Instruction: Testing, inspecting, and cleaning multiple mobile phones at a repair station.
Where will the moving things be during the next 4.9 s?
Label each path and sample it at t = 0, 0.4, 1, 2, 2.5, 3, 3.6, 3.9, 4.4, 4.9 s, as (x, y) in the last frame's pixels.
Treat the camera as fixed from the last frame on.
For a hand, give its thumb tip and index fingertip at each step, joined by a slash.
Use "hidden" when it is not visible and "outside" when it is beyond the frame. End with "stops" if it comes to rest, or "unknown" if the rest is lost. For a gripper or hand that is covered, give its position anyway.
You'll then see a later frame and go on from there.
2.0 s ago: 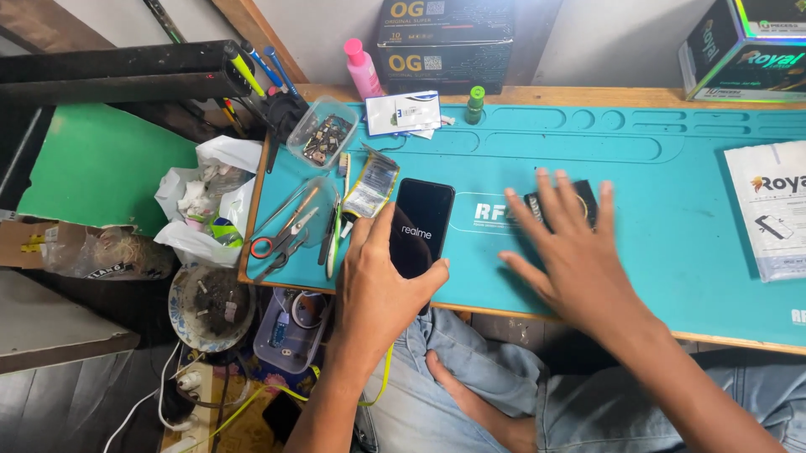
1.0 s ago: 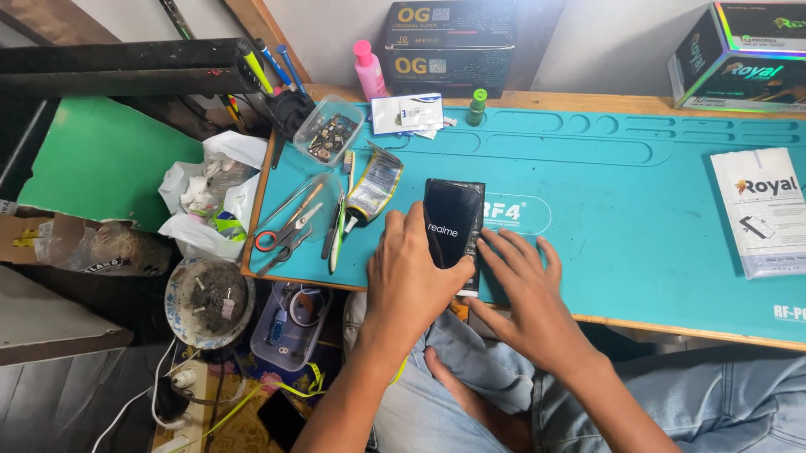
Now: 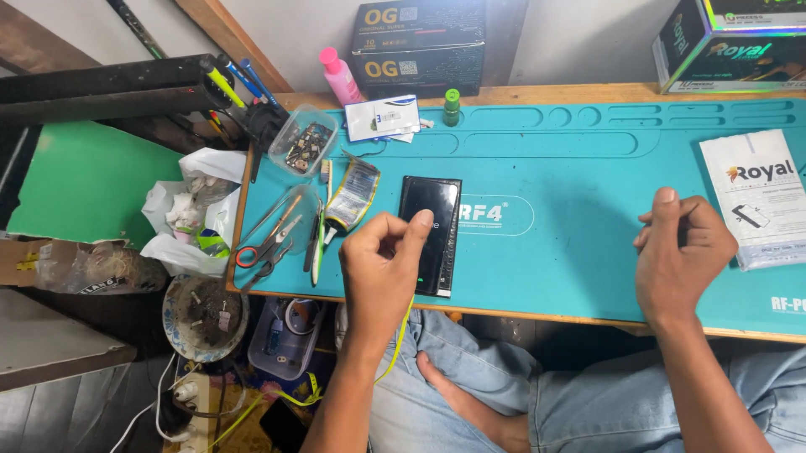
black phone with exposed back: hidden hidden hidden outside outside outside outside (721, 332) (622, 298) (612, 251)
left hand: (424, 215)/(406, 258) (489, 315)/(474, 325) (588, 307)/(567, 334) (616, 257)/(600, 239) unknown
right hand: (672, 189)/(657, 230) (670, 190)/(640, 221) (652, 189)/(652, 183) outside outside outside outside outside/(690, 311) (652, 312)/(662, 256) (629, 255)/(634, 209)

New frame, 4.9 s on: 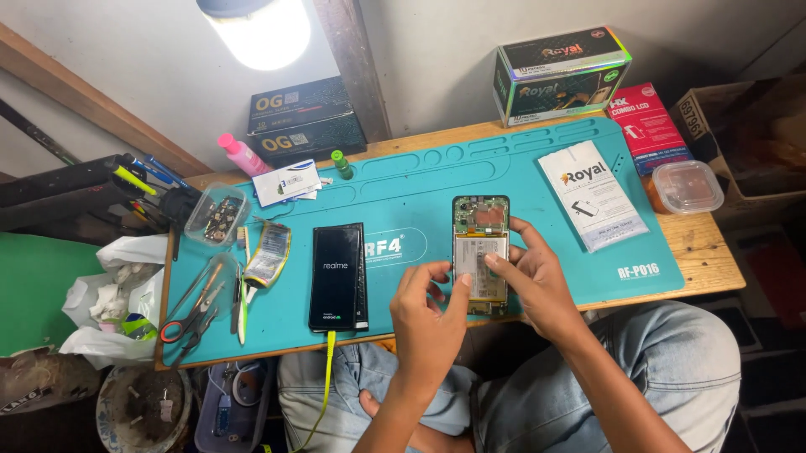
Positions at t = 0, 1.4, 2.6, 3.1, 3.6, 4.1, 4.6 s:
black phone with exposed back: (480, 255) (493, 270) (488, 296) (472, 314) (479, 315) (462, 288) (452, 254)
left hand: (463, 278)/(454, 269) (478, 262)/(452, 228) (465, 288)/(461, 271) (458, 264)/(454, 269) (455, 268)/(457, 266) (437, 298)/(477, 268) (470, 278)/(441, 224)
right hand: (492, 255)/(494, 219) (507, 257)/(501, 238) (501, 273)/(496, 256) (477, 307)/(478, 279) (486, 306)/(488, 277) (479, 278)/(483, 248) (489, 255)/(471, 231)

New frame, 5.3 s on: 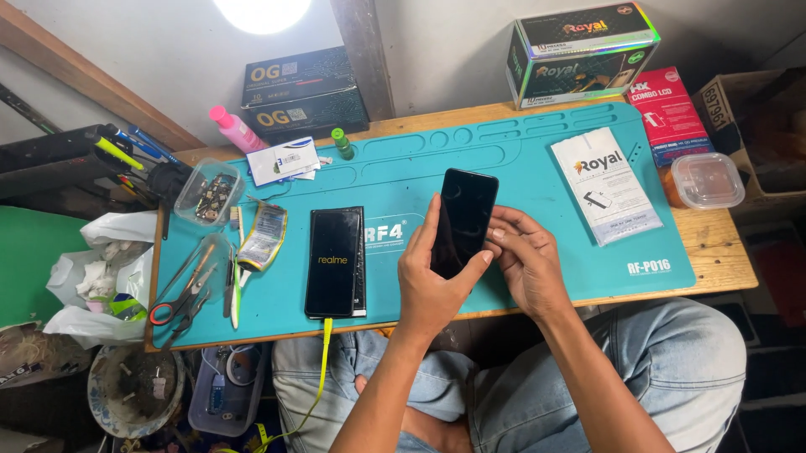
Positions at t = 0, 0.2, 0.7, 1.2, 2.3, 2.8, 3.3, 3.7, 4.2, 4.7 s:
black phone with exposed back: (462, 224) (463, 223) (475, 229) (669, 235) (720, 270) (715, 273) (708, 275) (699, 274) stops
white and yellow tissue pack: hidden hidden hidden hidden (562, 309) (567, 306) (486, 336) stops
left hand: (487, 255)/(435, 193) (488, 254)/(436, 192) (510, 264)/(449, 202) (525, 325)/(529, 309) (515, 322)/(522, 316) (519, 324)/(520, 327) (461, 363)/(475, 349) (471, 351)/(477, 310) (463, 341)/(465, 354) (466, 353)/(478, 335)
right hand: (496, 234)/(491, 212) (496, 235)/(491, 212) (524, 217)/(489, 199) (727, 223)/(659, 185) (779, 263)/(716, 223) (773, 267)/(709, 227) (764, 269)/(700, 228) (758, 270)/(692, 227) stops

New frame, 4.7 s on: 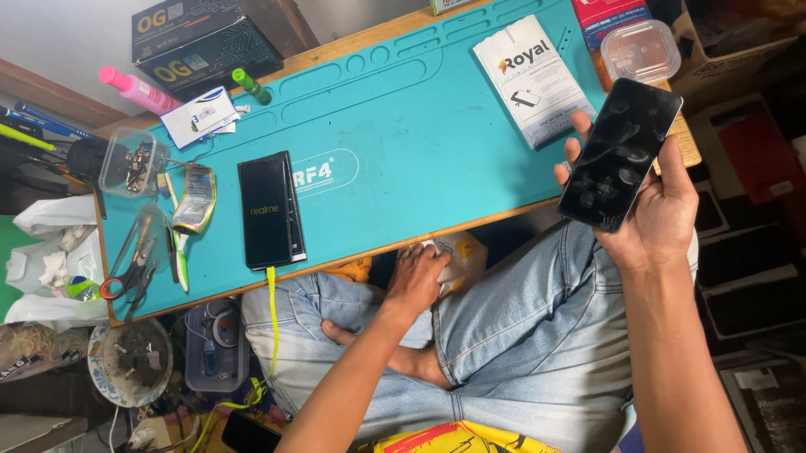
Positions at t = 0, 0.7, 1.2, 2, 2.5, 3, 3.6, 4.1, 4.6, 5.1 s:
left hand: (436, 283)/(445, 264) (432, 272)/(434, 281) (435, 287)/(442, 272) (432, 272)/(440, 259) (428, 277)/(426, 285) (431, 271)/(437, 262) (438, 272)/(434, 286) (432, 269)/(441, 250) (442, 269)/(432, 253) (433, 257)/(430, 246)

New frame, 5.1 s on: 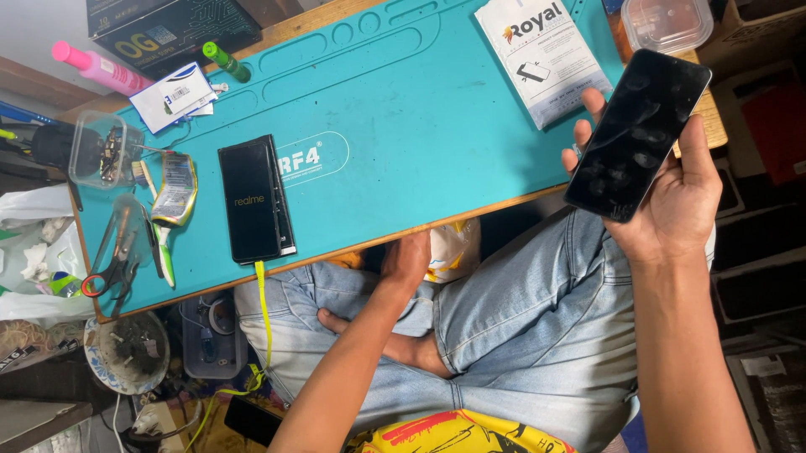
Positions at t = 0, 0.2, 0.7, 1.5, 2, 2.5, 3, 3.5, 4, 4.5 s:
black phone with exposed back: (637, 136) (638, 135) (637, 136) (641, 135) (652, 135) (645, 138) (647, 135) (572, 150) (408, 201) (321, 202)
white tissue: hidden hidden hidden (407, 247) (431, 254) (419, 351) (472, 282) (423, 308) (312, 294) (330, 201)
left hand: (432, 244)/(429, 233) (430, 247)/(431, 236) (433, 269)/(422, 232) (416, 253)/(417, 251) (402, 277)/(397, 282) (404, 274)/(393, 264) (473, 225)/(470, 230) (379, 285)/(397, 278) (289, 300)/(299, 266) (370, 354)/(359, 219)
right hand: (699, 117)/(626, 83) (699, 117)/(626, 82) (698, 118)/(625, 83) (700, 120)/(628, 84) (706, 118)/(631, 82) (710, 118)/(634, 82) (710, 117)/(635, 82) (633, 116)/(556, 92) (438, 162)/(377, 147) (355, 184)/(301, 181)

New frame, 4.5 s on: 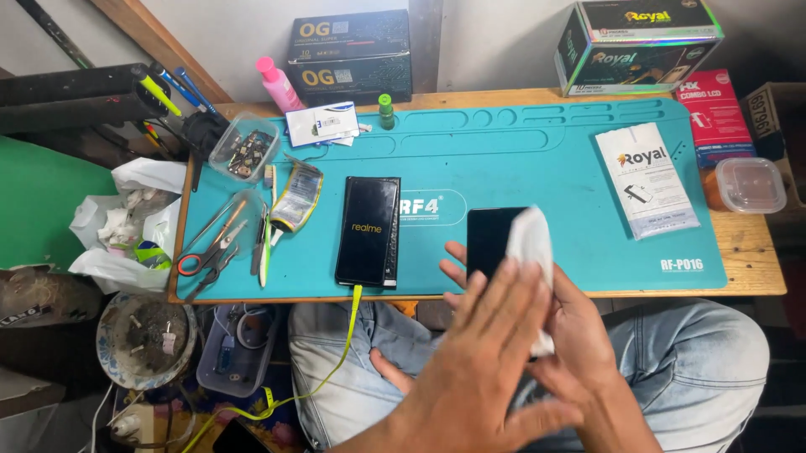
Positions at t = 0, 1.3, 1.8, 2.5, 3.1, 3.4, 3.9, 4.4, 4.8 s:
black phone with exposed back: (497, 258) (523, 272) (529, 306) (547, 285) (596, 267) (621, 265) (741, 276) (792, 296) (756, 275)
white tissue: (531, 262) (571, 289) (523, 208) (591, 317) (537, 322) (460, 303) (503, 273) (621, 138) (615, 129)
left hand: (567, 404)/(541, 282) (581, 452)/(579, 320) (574, 385)/(545, 241) (578, 416)/(596, 329) (505, 347)/(534, 325) (465, 297)/(461, 277) (504, 269)/(523, 252) (619, 146)/(608, 137) (617, 213)/(601, 198)
right hand: (540, 253)/(482, 236) (598, 246)/(499, 253) (593, 254)/(514, 257) (622, 249)/(515, 254) (680, 233)/(579, 214) (714, 235)/(611, 211) outside/(739, 222) outside/(805, 236) outside/(753, 218)

